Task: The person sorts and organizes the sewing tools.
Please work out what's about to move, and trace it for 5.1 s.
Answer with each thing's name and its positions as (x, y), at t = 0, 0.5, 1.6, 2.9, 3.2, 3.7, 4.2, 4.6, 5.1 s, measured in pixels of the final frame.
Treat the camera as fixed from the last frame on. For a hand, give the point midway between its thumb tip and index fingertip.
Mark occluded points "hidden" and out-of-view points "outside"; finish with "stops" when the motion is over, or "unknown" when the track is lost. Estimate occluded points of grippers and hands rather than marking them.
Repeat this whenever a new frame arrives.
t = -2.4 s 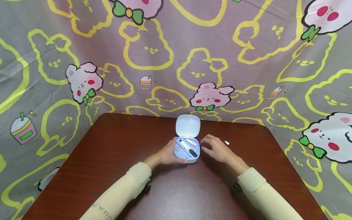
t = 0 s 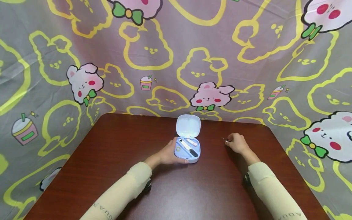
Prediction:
small white needle threader: (227, 142) (226, 142) (215, 144) (196, 148) (194, 150) (190, 152) (187, 154) stops
right hand: (227, 142) (227, 143) (215, 144) (197, 149) (193, 151) (189, 152) (187, 153) (187, 152) (194, 144)

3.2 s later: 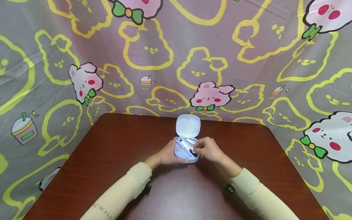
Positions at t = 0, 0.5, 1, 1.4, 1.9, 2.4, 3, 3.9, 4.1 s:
small white needle threader: (194, 150) (190, 152) (187, 154) stops
left hand: (184, 150) (184, 151) (184, 151) (184, 151) (183, 148) (177, 134) (177, 127) stops
right hand: (193, 151) (189, 152) (187, 153) (187, 152) (194, 144) (202, 127) (199, 125) stops

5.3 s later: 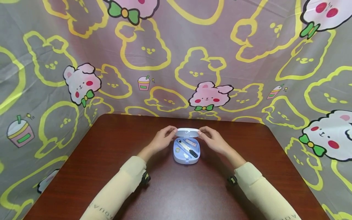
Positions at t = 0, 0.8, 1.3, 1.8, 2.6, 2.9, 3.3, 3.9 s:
left hand: (177, 130) (180, 138) (180, 142) (180, 146) (181, 145) stops
right hand: (198, 133) (197, 139) (196, 142) (195, 145) (192, 146) stops

